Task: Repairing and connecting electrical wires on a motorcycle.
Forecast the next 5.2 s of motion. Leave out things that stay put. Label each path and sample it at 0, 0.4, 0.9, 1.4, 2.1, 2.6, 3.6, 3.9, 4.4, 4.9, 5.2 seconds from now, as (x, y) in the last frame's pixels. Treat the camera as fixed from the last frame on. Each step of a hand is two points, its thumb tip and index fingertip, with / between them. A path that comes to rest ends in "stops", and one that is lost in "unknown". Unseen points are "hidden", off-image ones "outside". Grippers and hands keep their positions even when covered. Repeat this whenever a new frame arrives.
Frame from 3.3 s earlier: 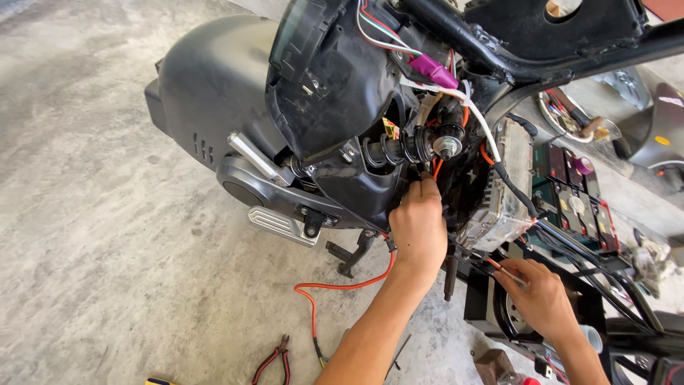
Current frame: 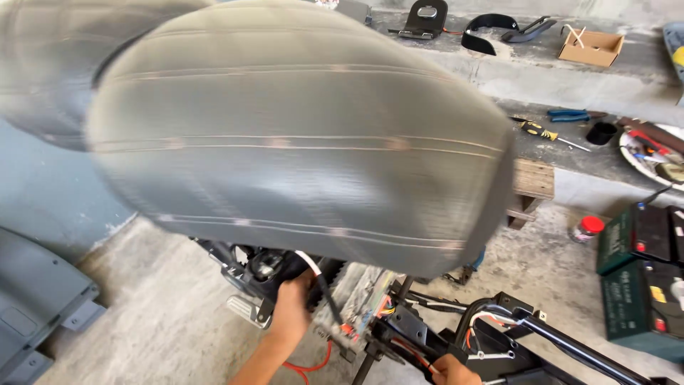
looped orange wire: hidden (320, 263) (301, 281) (298, 289) (301, 291) (309, 288) (302, 310) stops
left hand: (306, 297)/(315, 273) (318, 291)/(323, 287) (309, 343)/(297, 288) (301, 348)/(292, 298) (304, 343)/(296, 296) (305, 349)/(304, 296) outside outside outside outside outside

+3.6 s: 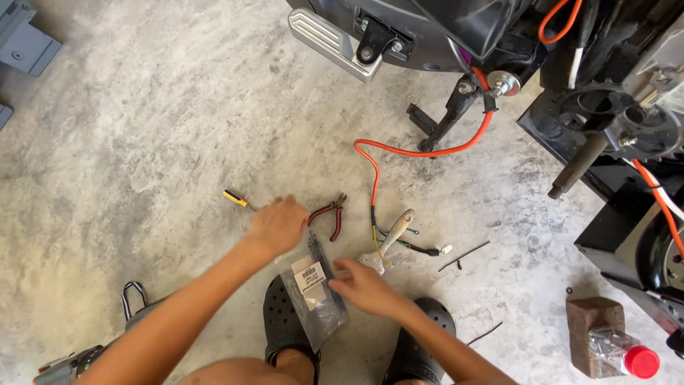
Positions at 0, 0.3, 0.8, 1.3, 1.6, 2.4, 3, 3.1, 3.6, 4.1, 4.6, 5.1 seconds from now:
clear plastic bag with label: (313, 291) (313, 290) (305, 300) (305, 302) (310, 301) (302, 302) (302, 302) (302, 302) (302, 302) hidden hidden hidden
black zip tie: hidden hidden hidden hidden hidden (274, 218) (385, 187) (392, 189) (411, 189) (435, 189) (452, 183) (457, 195)
black zip tie: hidden hidden hidden hidden hidden (244, 213) (411, 183) (416, 181) (426, 179) (516, 178) (479, 238) (474, 238)
left hand: (306, 225)/(302, 226) (301, 246)/(300, 235) (300, 247)/(307, 247) (302, 262)/(304, 253) (307, 264)/(306, 255) (232, 190)/(233, 185) (367, 204)/(377, 154) (377, 211)/(391, 156) (371, 248)/(409, 210) (362, 201)/(367, 170) (350, 215)/(381, 198) (377, 238)/(398, 232)
right hand: (332, 287)/(335, 269) (318, 274)/(325, 250) (319, 275)/(320, 274) (318, 278)/(317, 276) (319, 276)/(320, 275) (344, 251)/(340, 234) (399, 196)/(391, 186) (405, 199)/(396, 187) (425, 195)/(407, 187) (502, 186)/(466, 170) (497, 186)/(478, 152) (484, 177)/(468, 161)

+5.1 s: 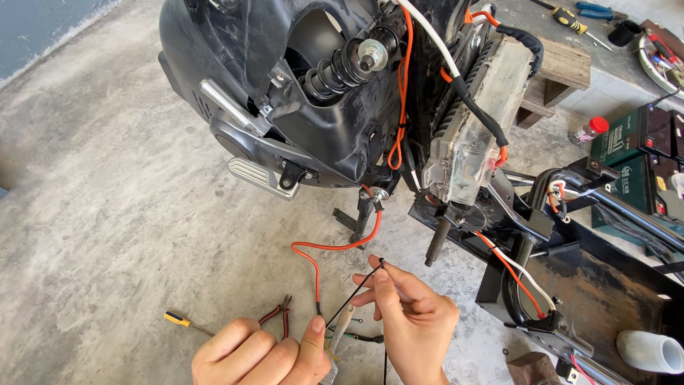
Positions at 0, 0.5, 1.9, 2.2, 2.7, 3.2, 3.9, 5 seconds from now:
black zip tie: (353, 292) (347, 292) (321, 293) (313, 296) (311, 295) (314, 284) (317, 286) (319, 341)
black zip tie: (385, 321) (380, 324) (333, 286) (330, 289) (325, 293) (326, 290) (336, 341) (345, 310)
left hand: (304, 333)/(315, 325) (308, 331)/(316, 317) (313, 306)/(316, 294) (312, 306)/(312, 294) (311, 302)/(307, 292) (307, 296)/(309, 286) (307, 297)/(307, 285) (280, 317)/(270, 311)
right hand: (381, 274)/(372, 263) (378, 277)/(371, 264) (335, 297)/(334, 279) (332, 300)/(332, 282) (327, 304)/(327, 286) (332, 303)/(331, 284) (335, 301)/(323, 297) (330, 316)/(326, 314)

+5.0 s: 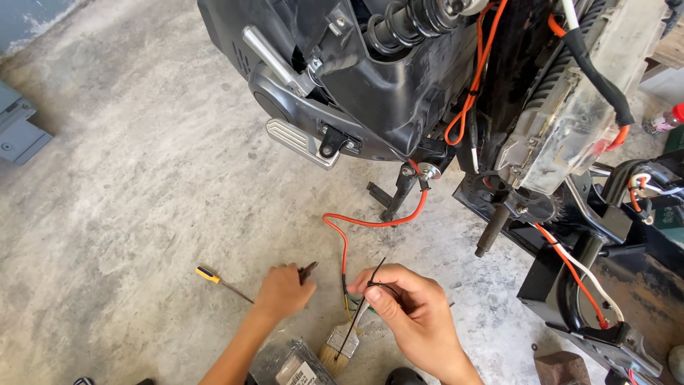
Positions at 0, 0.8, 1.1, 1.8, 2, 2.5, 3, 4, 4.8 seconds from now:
red and black cutting pliers: (305, 273) (325, 299) (323, 300) (324, 327) (310, 293) (301, 285) (291, 278) stops
black zip tie: (356, 315) (357, 290) (352, 289) (357, 272) (359, 267) (363, 255) (308, 172) (354, 217) (420, 164)
black zip tie: (387, 288) (380, 301) (378, 302) (395, 337) (398, 344) (424, 301) (417, 274) (398, 210) hidden
left hand: (305, 282)/(295, 275) (333, 309)/(321, 285) (330, 307)/(315, 293) (330, 323)/(314, 335) (317, 300)/(303, 293) (350, 265)/(352, 266) (296, 183)/(301, 182) (318, 205)/(325, 195) (382, 172)/(390, 161)
right hand: (370, 292)/(365, 289) (361, 302)/(361, 294) (357, 301)/(357, 293) (345, 325)/(346, 333) (356, 306)/(350, 314) (399, 268)/(383, 268) (491, 254)/(484, 256) (419, 184)/(407, 171) (482, 155)/(455, 124)

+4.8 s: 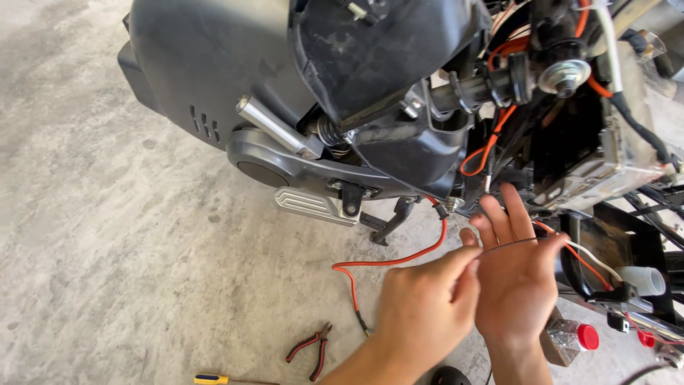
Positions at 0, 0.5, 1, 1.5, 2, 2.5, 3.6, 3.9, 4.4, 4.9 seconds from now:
black zip tie: (502, 246) (486, 227) (498, 228) (495, 232) (476, 254) hidden hidden hidden hidden hidden
looped orange wire: (485, 149) (485, 149) (500, 116) (510, 59) (480, 74) (473, 73) (478, 68) (476, 69) (477, 75) (483, 123)
left hand: (474, 267)/(477, 253) (474, 254)/(471, 233) (529, 142)/(526, 108) (523, 98)/(524, 102) (517, 81)/(516, 77) (490, 92)/(483, 83) (470, 76)/(487, 87) (478, 85)/(477, 83) (478, 82)/(483, 99) (471, 72)/(491, 110)
right hand: (564, 231)/(503, 190) (526, 219)/(509, 202) (544, 219)/(526, 199) (546, 207)/(527, 190) (521, 200)/(511, 198) (519, 193)/(504, 185) (515, 188)/(501, 181) (517, 167)/(499, 173) (530, 145)/(512, 161) (522, 147)/(506, 156)

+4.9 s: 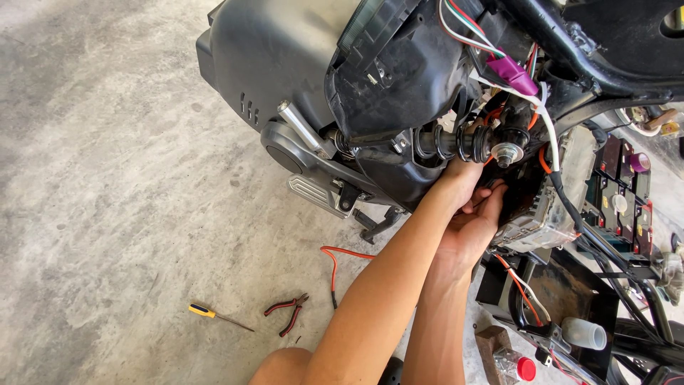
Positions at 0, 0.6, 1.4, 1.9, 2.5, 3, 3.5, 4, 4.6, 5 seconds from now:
looped orange wire: (488, 160) (494, 116) (493, 111) (488, 121) (501, 135) (499, 144) (496, 166) (488, 150) (479, 149) (482, 144)
left hand: (483, 120)/(495, 152) (486, 125)/(497, 152) (482, 117)/(489, 138) (475, 142)/(481, 143) (486, 178)/(483, 174) (479, 182)/(478, 176) (478, 200)/(472, 198) (480, 189)/(474, 189) (477, 189)/(481, 201) (467, 190)/(470, 216)
right hand: (506, 188)/(491, 192) (514, 187)/(499, 183) (494, 193)/(479, 190) (488, 188)/(479, 177) (490, 201)/(481, 186) (484, 200)/(477, 183) (482, 197)/(478, 183) (476, 204)/(471, 205) (481, 207)/(476, 206) (486, 230)/(483, 231)

